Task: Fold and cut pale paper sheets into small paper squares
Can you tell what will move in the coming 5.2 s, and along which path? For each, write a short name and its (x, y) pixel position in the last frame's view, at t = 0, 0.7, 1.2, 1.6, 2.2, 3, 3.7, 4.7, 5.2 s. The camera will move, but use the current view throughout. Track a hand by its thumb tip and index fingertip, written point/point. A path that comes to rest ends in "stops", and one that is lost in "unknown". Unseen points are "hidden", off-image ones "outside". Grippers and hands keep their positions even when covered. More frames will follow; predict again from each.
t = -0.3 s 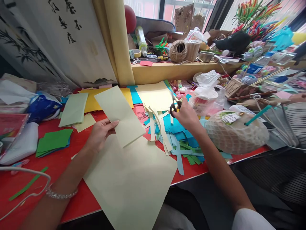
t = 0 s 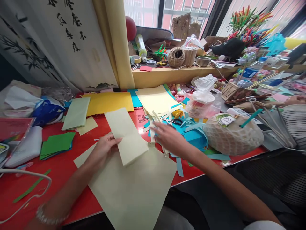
pale paper sheet with diagonal creases: (126, 135) (128, 145) (124, 144) (127, 148) (125, 151) (122, 156) (49, 178) (128, 167) (125, 170)
plain folded pale paper: (126, 135) (128, 145) (125, 144) (128, 148) (139, 152) (142, 152) (149, 175) stops
large pale paper sheet: (129, 182) (107, 180) (103, 189) stops
left hand: (124, 137)/(125, 136) (123, 143)/(126, 140) (114, 131)/(113, 137) (112, 129)/(115, 131) (117, 134)/(119, 139) (112, 133)/(114, 132) (87, 126)/(93, 124) (130, 135)/(133, 132) (127, 136)/(129, 135)
right hand: (157, 135)/(152, 128) (134, 129)/(132, 131) (130, 125)/(129, 127) (131, 126)/(131, 131) (138, 122)/(138, 123) (138, 123)/(137, 127) (132, 123)/(133, 119) (131, 124)/(133, 129) (129, 124)/(131, 129)

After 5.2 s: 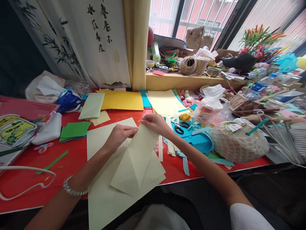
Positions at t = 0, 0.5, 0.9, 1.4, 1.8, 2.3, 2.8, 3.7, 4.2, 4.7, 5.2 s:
pale paper sheet with diagonal creases: (135, 160) (137, 151) (138, 151) (139, 156) (138, 158) (137, 160) (139, 162) (143, 155) (142, 157) (142, 156) (148, 152)
left hand: (140, 130)/(141, 130) (132, 137)/(134, 138) (121, 152)/(123, 152) (111, 199)/(104, 215) (147, 125)/(146, 127) (149, 126)/(147, 130) (149, 127)/(148, 131) (127, 155)/(126, 160) (125, 178)/(124, 183) (153, 124)/(153, 127) (149, 133)/(148, 136)
right hand: (142, 119)/(143, 124) (147, 115)/(149, 120) (149, 116)/(150, 121) (147, 123)/(147, 128) (149, 120)/(149, 124) (148, 124)/(149, 127) (148, 125)/(149, 129) (152, 119)/(156, 125) (149, 123)/(152, 128) (151, 121)/(153, 126) (156, 116)/(158, 121)

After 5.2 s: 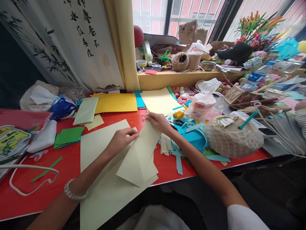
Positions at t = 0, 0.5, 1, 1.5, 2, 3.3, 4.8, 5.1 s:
pale paper sheet with diagonal creases: (140, 153) (140, 151) (146, 108) (135, 151) (142, 161) (137, 172) (143, 135) (138, 150)
left hand: (139, 134)/(139, 137) (118, 163)/(119, 166) (107, 169)/(114, 168) (130, 146)/(133, 139) (133, 142)/(135, 138) (134, 138)/(139, 139) (100, 182)/(103, 184) (126, 137)/(129, 136)
right hand: (146, 116)/(149, 121) (147, 116)/(151, 121) (158, 102)/(159, 108) (141, 155)/(142, 150) (144, 137)/(139, 134) (137, 111)/(139, 114) (155, 109)/(155, 115) (146, 117)/(145, 121)

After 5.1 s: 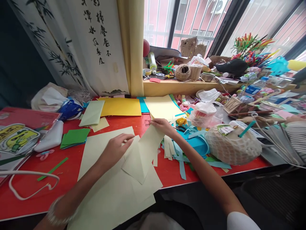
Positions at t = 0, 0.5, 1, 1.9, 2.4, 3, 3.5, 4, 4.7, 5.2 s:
pale paper sheet with diagonal creases: (142, 153) (143, 155) (145, 148) (146, 143) (148, 142) (148, 143) (150, 141) (153, 137) (148, 133) (146, 138)
large pale paper sheet: (109, 182) (109, 182) (109, 182) (109, 182) (109, 182) (109, 182) (109, 182) (109, 182) (116, 178) (125, 176)
left hand: (134, 140)/(136, 139) (154, 124)/(154, 128) (151, 129)/(152, 133) (112, 155)/(112, 157) (159, 121)/(159, 122) (163, 120)/(162, 122) (156, 126)/(156, 128) (134, 141)/(135, 142) (124, 158)/(127, 149) (138, 135)/(137, 134)
right hand: (151, 122)/(150, 126) (152, 122)/(153, 125) (161, 118)/(161, 122) (162, 118)/(162, 121) (161, 118)/(160, 122) (161, 118)/(163, 121) (168, 114)/(168, 118) (172, 112)/(171, 116) (172, 111)/(170, 116) (165, 115)/(162, 120)

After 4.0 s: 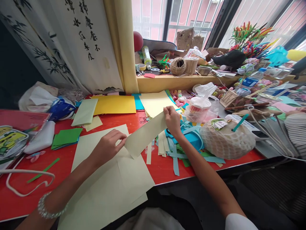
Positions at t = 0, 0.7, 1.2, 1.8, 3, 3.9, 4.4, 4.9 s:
pale paper sheet with diagonal creases: (145, 134) (141, 130) (138, 136) (142, 129) (126, 147) (128, 167) (133, 170) (133, 177)
large pale paper sheet: (105, 180) (108, 177) (98, 164) stops
left hand: (125, 139)/(126, 141) (117, 157)/(120, 147) (128, 133)/(129, 132) (146, 132)/(138, 113) (87, 158)/(100, 152) (123, 141)/(116, 138) (127, 137)/(127, 138) (129, 142)/(130, 145)
right hand: (164, 108)/(164, 112) (164, 107)/(163, 112) (156, 111)/(155, 116) (151, 114)/(154, 121) (164, 138)/(163, 141) (127, 144)/(130, 141) (130, 136)/(130, 135) (133, 143)/(131, 147)

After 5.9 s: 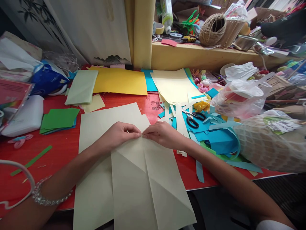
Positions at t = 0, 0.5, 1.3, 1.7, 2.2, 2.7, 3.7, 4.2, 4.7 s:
pale paper sheet with diagonal creases: (149, 180) (152, 165) (149, 159) (148, 159) (151, 159) (151, 155) (151, 151) (151, 151) (146, 146)
left hand: (142, 134)/(142, 137) (137, 126)/(136, 130) (126, 123)/(123, 125) (122, 123)/(119, 127) (120, 126)/(120, 131) (123, 124)/(122, 126) (129, 125)/(129, 120) (127, 123)/(128, 117) (126, 121)/(122, 109)
right hand: (145, 134)/(142, 138) (147, 124)/(145, 120) (141, 134)/(138, 122) (142, 132)/(138, 121) (142, 131)/(138, 121) (143, 130)/(140, 119) unknown

